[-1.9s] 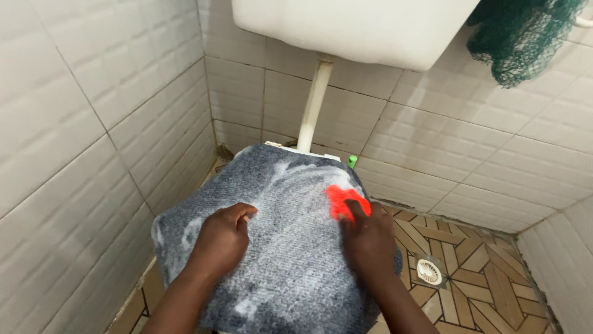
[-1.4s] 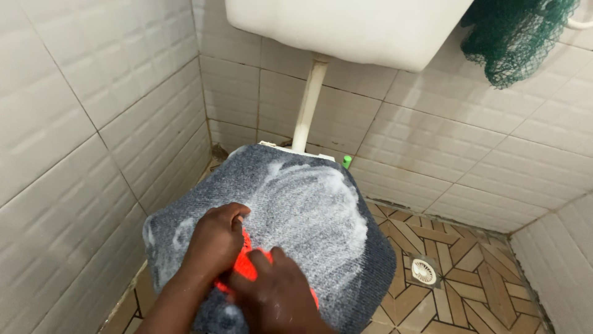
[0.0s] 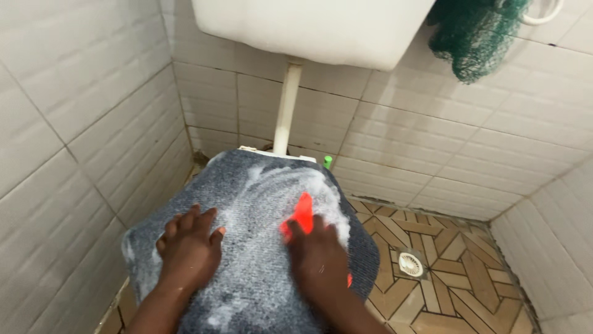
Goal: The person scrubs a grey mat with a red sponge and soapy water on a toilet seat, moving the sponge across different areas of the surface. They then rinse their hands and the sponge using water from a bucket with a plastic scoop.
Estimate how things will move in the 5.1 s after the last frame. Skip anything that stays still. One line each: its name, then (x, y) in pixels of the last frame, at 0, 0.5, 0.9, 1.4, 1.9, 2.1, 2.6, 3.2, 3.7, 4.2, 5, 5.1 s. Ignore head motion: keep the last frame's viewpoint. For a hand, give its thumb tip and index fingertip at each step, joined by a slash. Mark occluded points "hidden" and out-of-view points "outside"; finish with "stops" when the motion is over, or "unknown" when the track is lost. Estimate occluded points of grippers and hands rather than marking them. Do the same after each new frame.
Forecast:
red mesh sponge: (304, 223) (303, 219) (258, 246) (321, 209) (233, 264) (301, 214) (229, 276) (294, 225) (291, 222) (245, 261) stops
right hand: (291, 241)/(291, 224) (303, 234)/(306, 211) (250, 267)/(246, 245) (314, 226)/(318, 208) (241, 286)/(231, 268) (299, 230)/(301, 212) (215, 324)/(206, 306) (283, 245)/(283, 225) (291, 242)/(292, 221) (234, 295)/(227, 280) (235, 295)/(231, 276) (236, 297)/(231, 277)

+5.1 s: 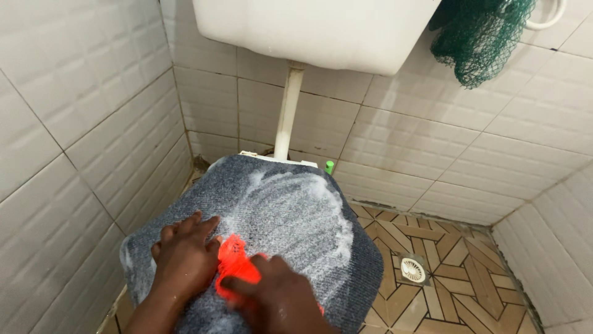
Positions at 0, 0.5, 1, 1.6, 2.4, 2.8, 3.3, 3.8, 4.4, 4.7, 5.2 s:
red mesh sponge: (240, 269) (321, 214) (283, 236) (252, 279) (359, 242) (363, 247) (323, 242) (262, 264) (280, 263) (270, 274) (273, 270)
grey ribbed mat: (256, 252) (256, 252) (256, 252) (256, 252) (255, 252) (252, 252) (242, 256) stops
left hand: (217, 244)/(216, 220) (219, 242)/(215, 220) (221, 242)/(219, 221) (219, 241)/(216, 220) (218, 244)/(215, 221) (218, 239)/(212, 222) (228, 232)/(207, 214) (242, 245)/(245, 222) (231, 246)/(243, 225) (235, 245)/(243, 225) (232, 250)/(241, 228)
right hand: (237, 307)/(230, 286) (310, 236)/(312, 217) (281, 255)/(288, 231) (231, 304)/(248, 281) (364, 213)/(348, 214) (350, 222)/(356, 223) (310, 229)/(340, 217) (248, 287)/(255, 256) (257, 274)/(276, 255) (255, 272)/(273, 264) (256, 287)/(262, 262)

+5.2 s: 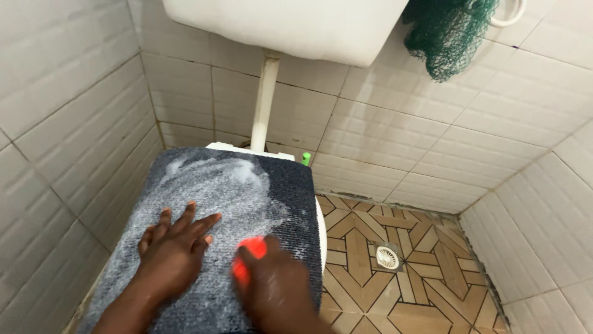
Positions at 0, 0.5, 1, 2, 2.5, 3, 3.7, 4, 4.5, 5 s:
red mesh sponge: (249, 259) (295, 232) (260, 242) (302, 232) (228, 270) (275, 231) (293, 224) (214, 277) (279, 207) (223, 277)
left hand: (208, 239)/(217, 217) (212, 237)/(221, 215) (209, 239)/(218, 217) (211, 240)/(218, 217) (211, 239)/(219, 214) (209, 237)/(213, 214) (215, 237)/(218, 212) (211, 238)/(209, 210) stops
right hand: (232, 277)/(237, 251) (283, 223)/(293, 212) (247, 255)/(253, 235) (289, 217)/(300, 208) (213, 292)/(216, 267) (260, 241)/(268, 222) (287, 226)/(298, 207) (203, 310)/(203, 278) (273, 197)/(296, 173) (185, 316)/(195, 293)

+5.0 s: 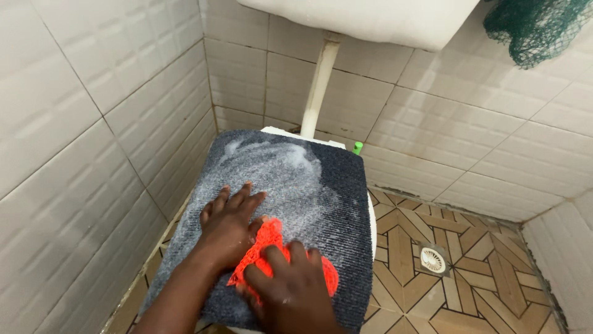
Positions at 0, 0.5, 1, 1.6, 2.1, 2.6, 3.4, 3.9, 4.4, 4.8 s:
red mesh sponge: (278, 261) (317, 239) (346, 221) (350, 226) (326, 246) (317, 239) (283, 272) (308, 227) (333, 160) (326, 150)
left hand: (261, 222)/(261, 194) (265, 221)/(263, 195) (265, 219)/(263, 194) (266, 219)/(263, 194) (264, 221)/(262, 195) (260, 221)/(258, 195) (267, 221)/(267, 196) (263, 220)/(268, 196) (252, 217)/(263, 208) (275, 230)/(269, 200)
right hand: (242, 293)/(252, 273) (291, 253)/(304, 249) (336, 210)/(347, 206) (332, 210)/(342, 198) (311, 248)/(315, 228) (290, 243)/(294, 232) (263, 284)/(264, 271) (295, 237)/(304, 219) (322, 145)/(328, 134) (307, 140)/(312, 131)

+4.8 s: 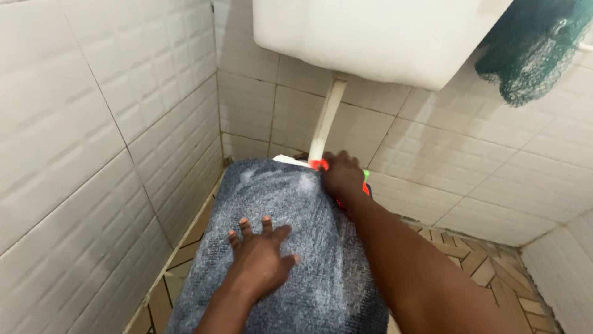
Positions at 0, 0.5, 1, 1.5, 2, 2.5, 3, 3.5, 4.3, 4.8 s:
red mesh sponge: (337, 178) (332, 250) (358, 187) (349, 241) (363, 194) (367, 224) (358, 208) (322, 175) (338, 173) (302, 199)
left hand: (296, 259)/(288, 229) (303, 268)/(288, 229) (305, 265)/(291, 228) (304, 265)/(289, 228) (306, 264)/(291, 227) (303, 263)/(287, 226) (305, 263)/(292, 228) (305, 263)/(291, 229) (304, 302)/(278, 222) (303, 303)/(279, 219)
right hand: (320, 169)/(323, 160) (325, 257)/(333, 245) (345, 175)/(350, 168) (345, 247)/(350, 232) (362, 184)/(367, 175) (362, 228)/(367, 216) (352, 198)/(355, 190) (298, 167)/(300, 155) (319, 164)/(329, 158) (270, 199)/(271, 183)

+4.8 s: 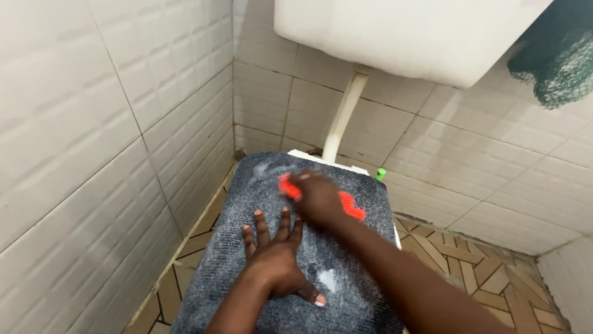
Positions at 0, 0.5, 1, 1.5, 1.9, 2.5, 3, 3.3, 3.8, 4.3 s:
red mesh sponge: (320, 197) (401, 220) (336, 186) (368, 183) (366, 258) (380, 201) (381, 247) (379, 227) (361, 277) (389, 240)
left hand: (319, 306)/(296, 216) (323, 307)/(298, 217) (322, 307)/(299, 217) (325, 304)/(300, 214) (325, 304)/(300, 214) (328, 305)/(303, 215) (326, 305)/(303, 214) (330, 303)/(304, 214) (326, 282)/(303, 216) (305, 243)/(311, 220)
right hand: (287, 194)/(289, 178) (377, 172)/(380, 177) (298, 171)/(304, 168) (357, 179)/(365, 170) (365, 261)/(367, 250) (372, 166)/(380, 166) (373, 244)/(382, 236) (372, 199)/(380, 197) (352, 275)/(365, 266) (372, 219)/(378, 211)

